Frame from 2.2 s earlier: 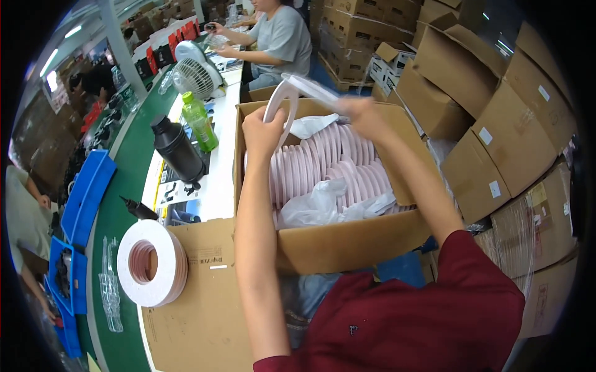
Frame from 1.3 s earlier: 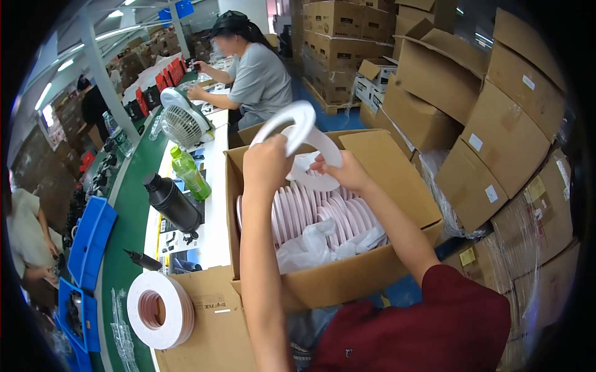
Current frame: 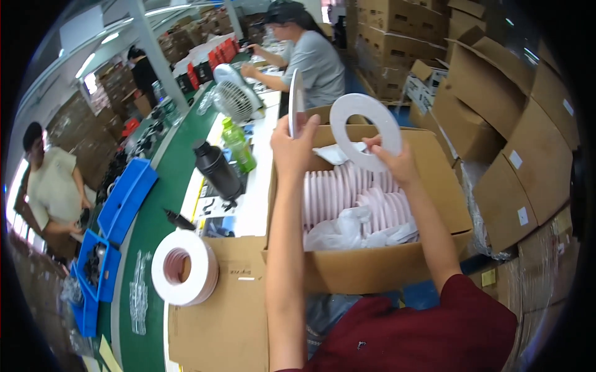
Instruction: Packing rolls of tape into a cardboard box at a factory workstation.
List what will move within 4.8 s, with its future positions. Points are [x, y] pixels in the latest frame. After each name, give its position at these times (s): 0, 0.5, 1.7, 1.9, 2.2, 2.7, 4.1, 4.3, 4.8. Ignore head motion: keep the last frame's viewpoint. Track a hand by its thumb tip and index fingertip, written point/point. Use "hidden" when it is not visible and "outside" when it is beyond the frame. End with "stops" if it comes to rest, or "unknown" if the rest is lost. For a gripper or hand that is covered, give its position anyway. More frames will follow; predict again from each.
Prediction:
white plastic ring: [296, 104] [341, 154] hidden hidden hidden hidden hidden hidden hidden
white plastic ring: [366, 132] [349, 159] [174, 261] [179, 257] stops
crumpled white wrapping sheet: [349, 232] [349, 232] [349, 232] [349, 232] [349, 232] [366, 252] [322, 258] [331, 255] [316, 267]
left hand: [313, 121]/[305, 119] [289, 139]/[335, 142] [155, 263]/[141, 250] [151, 260]/[133, 245] [260, 216]/[257, 185] [336, 253]/[331, 256] [292, 251]/[289, 245] [310, 250]/[310, 248] [290, 262]/[285, 260]
right hand: [375, 151]/[372, 144] [368, 156]/[378, 133] [350, 216]/[343, 206] [352, 218]/[347, 206] [352, 229]/[347, 224] [365, 195]/[362, 192] [366, 213]/[367, 207] stops

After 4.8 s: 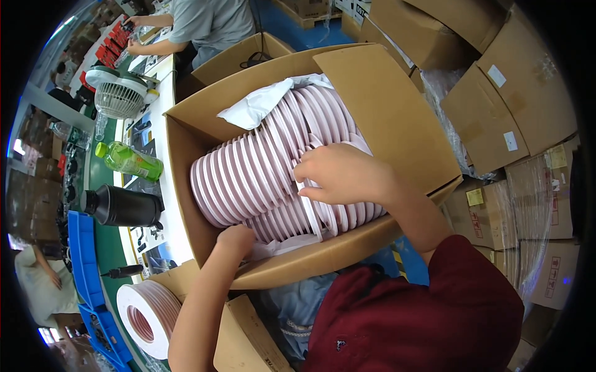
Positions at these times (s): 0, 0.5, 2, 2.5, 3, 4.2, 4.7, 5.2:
white plastic ring: [308, 206] [308, 206] [259, 120] [202, 103] [205, 119] [211, 118] stops
white plastic ring: hidden hidden [300, 93] [304, 93] [293, 97] [281, 76] [293, 102] [294, 48]
left hand: [249, 251]/[243, 248] [302, 226]/[283, 223] [242, 121]/[260, 121] [169, 129]/[198, 102] [180, 128]/[200, 107] [201, 132]/[205, 126] [207, 124]/[210, 124] [197, 119]/[214, 125]
right hand: [309, 191]/[310, 181] [310, 178]/[314, 170] [317, 103]/[300, 97] [331, 93]/[311, 91] [319, 108]/[300, 100] [309, 130]/[288, 100] [314, 100]/[306, 83] [341, 66]/[330, 60]

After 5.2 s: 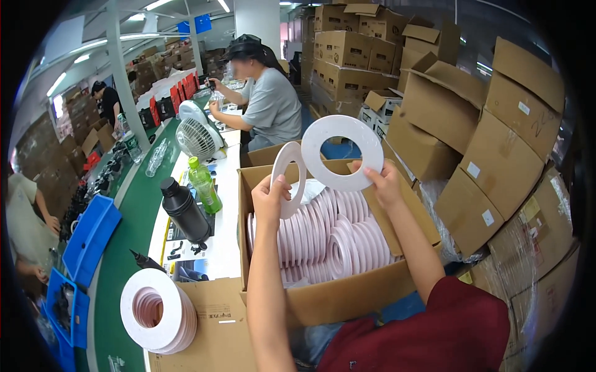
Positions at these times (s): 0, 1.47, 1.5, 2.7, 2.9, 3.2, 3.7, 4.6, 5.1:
white plastic ring: [288, 179] [292, 179] [291, 177] [267, 132] [306, 149] [294, 144] [295, 168] [305, 196] hidden
white plastic ring: [342, 153] [327, 157] [337, 136] [325, 178] [325, 184] [330, 181] [327, 181] [309, 197] [207, 220]
left hand: [281, 176]/[286, 185] [291, 186]/[290, 183] [289, 186]/[288, 182] [287, 166]/[279, 148] [303, 174]/[303, 167] [304, 175]/[304, 168] [300, 179]/[300, 169] [295, 188]/[284, 184] [173, 221]/[157, 207]
right hand: [366, 167]/[359, 163] [354, 169]/[343, 164] [361, 164]/[351, 156] [344, 193]/[339, 184] [336, 195]/[330, 187] [339, 194]/[332, 185] [337, 189]/[331, 181] [329, 197]/[335, 172] [329, 223]/[327, 189]

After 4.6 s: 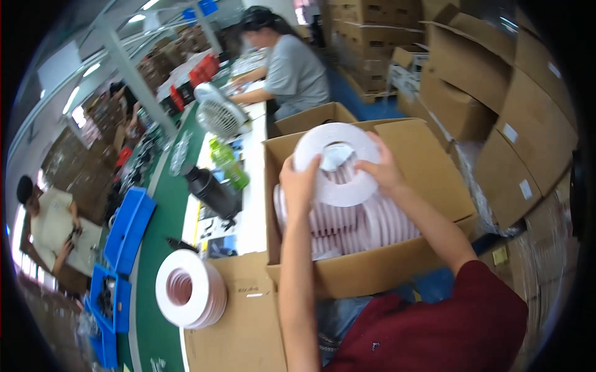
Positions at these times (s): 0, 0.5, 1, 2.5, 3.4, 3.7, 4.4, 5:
white plastic ring: [339, 165] [232, 197] [179, 290] [183, 277] stops
left hand: [322, 157]/[311, 153] [197, 202]/[181, 191] [164, 287]/[145, 280] [346, 231]/[343, 229] [350, 243]/[347, 240] [342, 258]/[339, 253] [357, 248]/[355, 237] [372, 227]/[362, 235]
right hand: [360, 164]/[366, 137] [359, 192]/[356, 156] [361, 198]/[349, 170] [369, 188]/[369, 181] [360, 223]/[361, 216] [355, 236]/[356, 229] unknown

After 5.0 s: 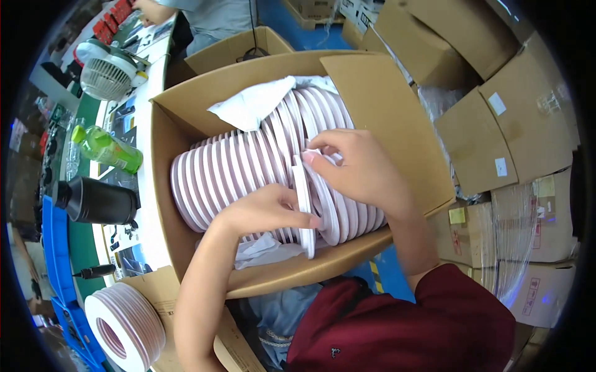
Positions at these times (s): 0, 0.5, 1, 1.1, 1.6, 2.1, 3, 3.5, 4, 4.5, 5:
white plastic ring: [304, 206] [294, 131] [264, 98] [248, 113] [207, 117] [179, 114] [194, 107] [206, 117] [207, 102] [210, 99] [202, 100]
white plastic ring: [322, 197] [319, 195] [311, 116] [308, 113] [311, 115] [311, 112] [306, 118] [324, 85] [335, 2] [314, 23] [295, 29]
left hand: [312, 221]/[298, 228] [330, 186]/[305, 168] [287, 154]/[283, 139] [255, 137]/[258, 123] [193, 115]/[208, 102] [167, 127]/[188, 98] [183, 129]/[196, 102] [188, 116]/[198, 117] [197, 115]/[206, 120] [208, 116]/[208, 113] [199, 113]/[203, 115]
right hand: [313, 158]/[316, 153] [325, 129]/[292, 130] [342, 114]/[316, 105] [343, 110]/[314, 102] [342, 108]/[313, 100] [341, 113]/[312, 102] [336, 120]/[302, 109] [319, 119]/[316, 104] [332, 63]/[323, 52] [324, 56]/[316, 47] [310, 74]/[301, 65]

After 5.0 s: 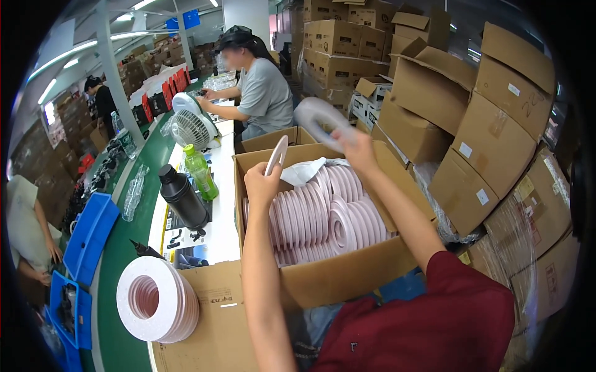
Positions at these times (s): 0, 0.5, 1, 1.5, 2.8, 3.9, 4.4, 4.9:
white plastic ring: [277, 158] [273, 158] [268, 149] [284, 142] [250, 159] hidden hidden hidden
white plastic ring: [326, 126] [321, 127] [313, 162] [312, 167] [301, 166] [171, 228] [142, 305] [137, 305]
left hand: [275, 164]/[273, 168] [275, 165]/[272, 171] [267, 160]/[262, 162] [292, 164]/[285, 153] [235, 157]/[248, 154] [138, 234]/[125, 228] [133, 311]/[113, 303] [122, 265]/[101, 245]
right hand: [334, 150]/[329, 146] [333, 149]/[327, 143] [330, 169]/[324, 160] [320, 173]/[315, 163] [324, 172]/[319, 156] [326, 182]/[323, 161] [325, 181]/[319, 166] [330, 186]/[324, 179]

